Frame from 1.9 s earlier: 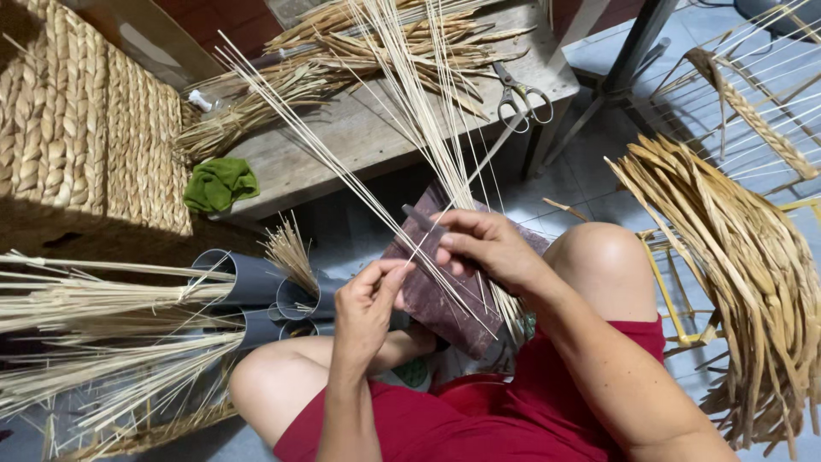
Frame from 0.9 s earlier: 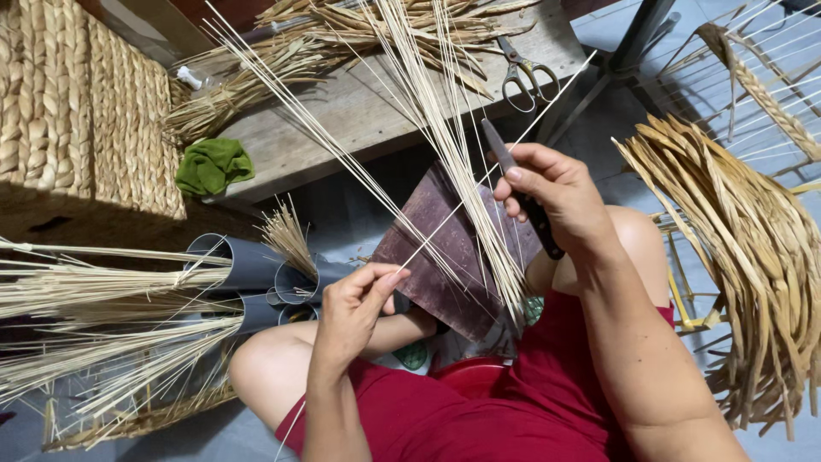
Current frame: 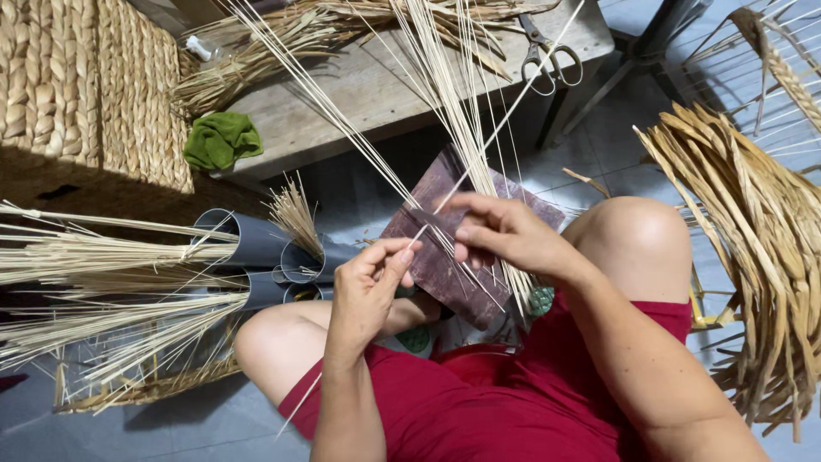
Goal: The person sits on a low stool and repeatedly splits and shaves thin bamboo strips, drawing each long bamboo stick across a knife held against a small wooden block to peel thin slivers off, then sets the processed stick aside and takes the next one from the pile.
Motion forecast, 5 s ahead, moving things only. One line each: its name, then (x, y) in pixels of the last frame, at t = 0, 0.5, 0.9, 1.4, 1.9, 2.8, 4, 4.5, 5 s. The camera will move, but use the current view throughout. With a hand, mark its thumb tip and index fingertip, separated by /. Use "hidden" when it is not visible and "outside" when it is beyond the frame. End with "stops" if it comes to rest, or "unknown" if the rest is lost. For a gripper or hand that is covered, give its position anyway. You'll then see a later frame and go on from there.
small knife with black handle: (459, 235) (448, 253) (451, 248) (553, 175) (506, 203) (446, 249) (477, 204) (551, 175) (469, 235)
thin bamboo strip: (434, 216) (415, 222) (413, 225) (403, 224) (433, 217) (414, 237) (428, 222) (440, 210) (416, 238)
left hand: (408, 253)/(415, 243) (399, 242)/(403, 221) (405, 243)/(403, 232) (393, 247)/(393, 227) (394, 264)/(400, 252) (402, 258)/(410, 251) (402, 262)/(412, 255) (387, 273)/(397, 266) (408, 257)/(417, 241)
right hand: (465, 228)/(445, 212) (443, 251)/(413, 207) (442, 250)/(411, 219) (543, 155)/(544, 99) (499, 184)/(483, 161) (443, 243)/(421, 225) (473, 202)/(475, 149) (551, 151)/(554, 108) (471, 223)/(455, 187)

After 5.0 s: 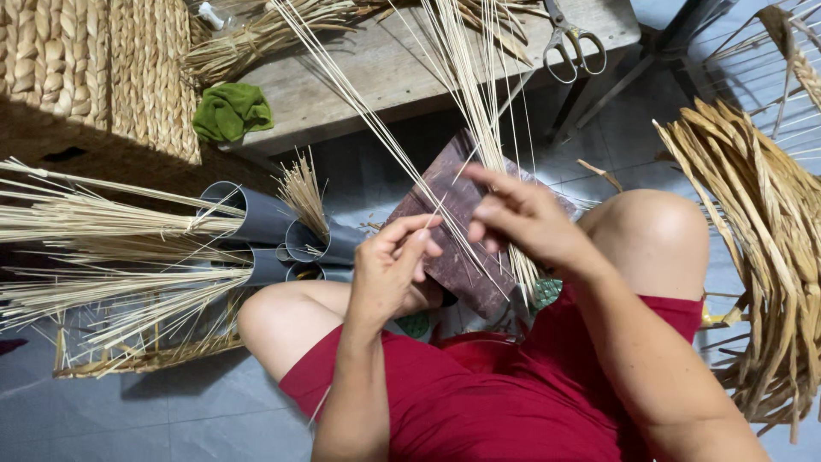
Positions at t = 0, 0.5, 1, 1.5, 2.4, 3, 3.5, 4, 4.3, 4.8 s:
small knife with black handle: (488, 216) (470, 217) (477, 211) (462, 224) (458, 231) (448, 233) (523, 182) (448, 233) (521, 191) (477, 204)
thin bamboo strip: (434, 216) (443, 223) (449, 219) (456, 206) (445, 217) (440, 215) (456, 182) (420, 227) (459, 187) (421, 236)
left hand: (425, 234)/(435, 219) (433, 240)/(443, 235) (439, 235)/(449, 228) (434, 237)/(444, 236) (422, 250)/(433, 249) (416, 252)/(427, 249) (318, 273)/(328, 267) (397, 248)/(398, 229) (376, 257)/(386, 251) (414, 247)/(418, 235)
right hand: (492, 203)/(476, 166) (476, 206)/(459, 191) (483, 199)/(467, 184) (468, 215)/(453, 204) (460, 223)/(444, 212) (450, 226)/(434, 217) (516, 161)/(505, 147) (441, 224)/(426, 214) (512, 167)/(499, 151) (475, 195)/(461, 181)

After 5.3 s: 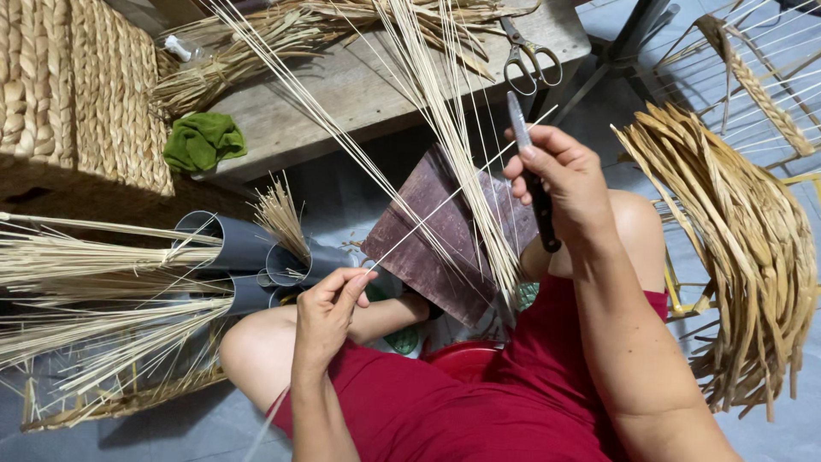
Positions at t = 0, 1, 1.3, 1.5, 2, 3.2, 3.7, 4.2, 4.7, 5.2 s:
small knife with black handle: (532, 171) (465, 225) (503, 200) (550, 163) (441, 243) (438, 245) (454, 234) (455, 247) (444, 243) (436, 241)
thin bamboo strip: (380, 262) (398, 236) (399, 234) (396, 232) (388, 241) (411, 252) (416, 238) (412, 226) (396, 229) (389, 237)
left hand: (363, 275)/(372, 270) (373, 272)/(385, 269) (370, 274)/(384, 272) (368, 274)/(383, 273) (372, 271)/(387, 272) (395, 273)/(410, 273) (393, 275)/(405, 273) (389, 266)/(400, 262) (382, 260)/(386, 250) (378, 257)/(377, 246)
right hand: (528, 148)/(515, 133) (457, 224)/(435, 186) (495, 188)/(483, 147) (539, 156)/(548, 99) (437, 236)/(417, 209) (441, 238)/(418, 220) (450, 217)/(433, 203) (447, 237)/(422, 211) (442, 240)/(423, 222) (436, 241)/(417, 190)

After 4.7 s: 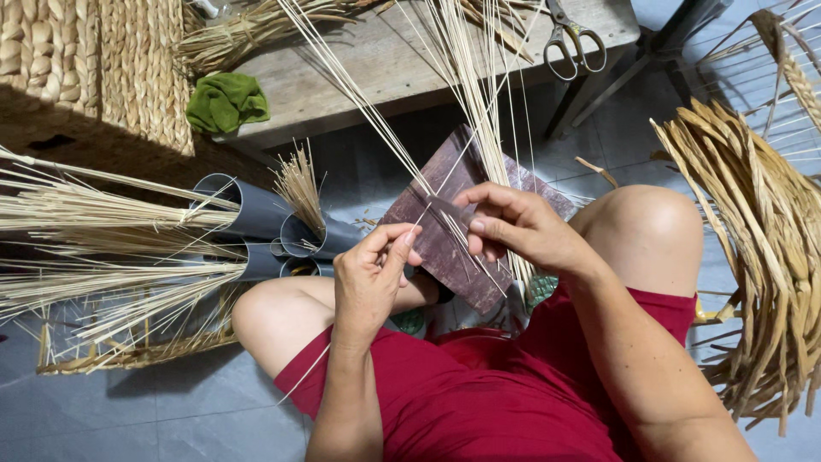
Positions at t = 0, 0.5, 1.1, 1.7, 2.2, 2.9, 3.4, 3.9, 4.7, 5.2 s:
small knife with black handle: (477, 225) (470, 221) (539, 189) (470, 223) (465, 222) (527, 182) (506, 189) (488, 216) (509, 192) (510, 192)
thin bamboo strip: (428, 205) (422, 212) (441, 198) (452, 204) (448, 211) (471, 203) (454, 211) (454, 215) (409, 180) (344, 136)
left hand: (412, 236)/(417, 226) (408, 232)/(408, 221) (407, 239)/(410, 227) (427, 236)/(432, 225) (429, 243)/(440, 238) (432, 246)/(444, 242) (432, 240)/(445, 237) (433, 247)/(444, 241) (398, 219)/(406, 207) (371, 196)/(376, 185)
right hand: (476, 221)/(456, 200) (470, 221)/(456, 165) (531, 172)/(523, 128) (474, 215)/(454, 189) (466, 219)/(447, 200) (515, 172)/(498, 153) (494, 185)/(478, 169) (481, 206)/(463, 189) (503, 178)/(485, 159) (504, 178)/(486, 158)

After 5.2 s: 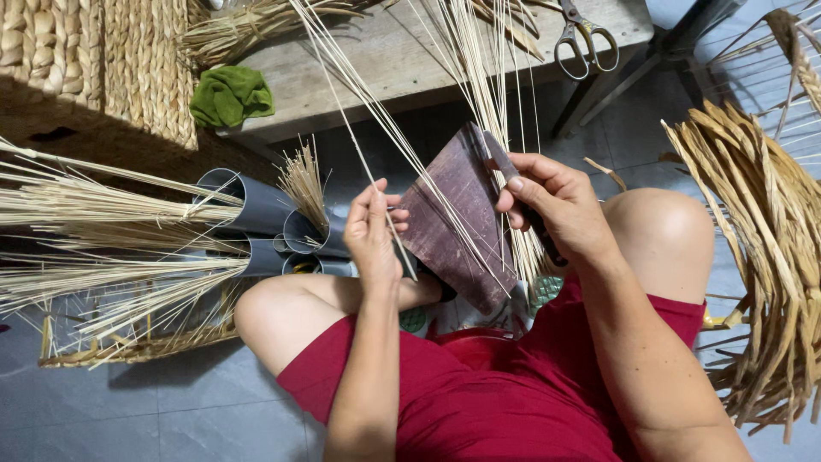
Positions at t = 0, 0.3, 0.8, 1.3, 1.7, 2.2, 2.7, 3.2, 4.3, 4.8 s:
small knife with black handle: (521, 195) (523, 192) (568, 164) (596, 146) (598, 142) (604, 146) (614, 150) (600, 169) (557, 190) (626, 165)
thin bamboo strip: (351, 135) (372, 133) (343, 115) stops
thin bamboo strip: hidden hidden hidden hidden hidden hidden (481, 75) (463, 107) (466, 214) (414, 248)
left hand: (377, 195)/(382, 184) (412, 204)/(417, 198) (429, 198)/(414, 185) (478, 138)/(475, 133) (488, 108)/(486, 110) (488, 107)/(487, 112) (484, 84)/(488, 80) (467, 114)/(476, 103) (424, 259)/(434, 251) (351, 299)/(361, 292)
right hand: (514, 181)/(497, 160) (517, 176)/(500, 158) (563, 148)/(549, 130) (596, 129)/(583, 112) (598, 125)/(584, 107) (604, 126)/(589, 108) (613, 131)/(598, 111) (597, 150)/(580, 126) (551, 172)/(534, 150) (633, 142)/(621, 115)

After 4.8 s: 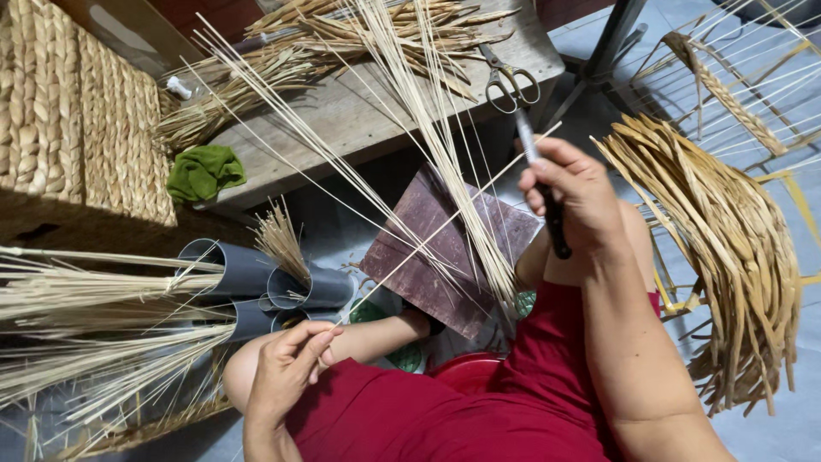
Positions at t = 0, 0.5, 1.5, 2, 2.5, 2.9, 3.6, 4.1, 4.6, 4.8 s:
small knife with black handle: (540, 181) (453, 246) (519, 208) (439, 256) (482, 222) (568, 171) (458, 240) (524, 201) (489, 234) (466, 242)
thin bamboo strip: (381, 281) (387, 277) (373, 294) (410, 276) (406, 271) (368, 295) (400, 283) (388, 294) (378, 292) (397, 290)
left hand: (329, 337)/(338, 330) (371, 305)/(380, 297) (359, 318)/(368, 312) (398, 302)/(405, 295) (375, 310)/(385, 311) (348, 319)/(361, 320) (379, 312)/(393, 318) (354, 328)/(367, 332) (358, 319)/(371, 324) (374, 315)/(386, 322)
right hand: (539, 161)/(527, 142) (451, 242)/(431, 217) (510, 192)/(494, 166) (435, 253)/(419, 248) (475, 204)/(461, 195) (563, 150)/(553, 133) (453, 233)/(435, 216) (521, 183)/(508, 166) (484, 223)/(465, 197) (460, 235)/(441, 224)

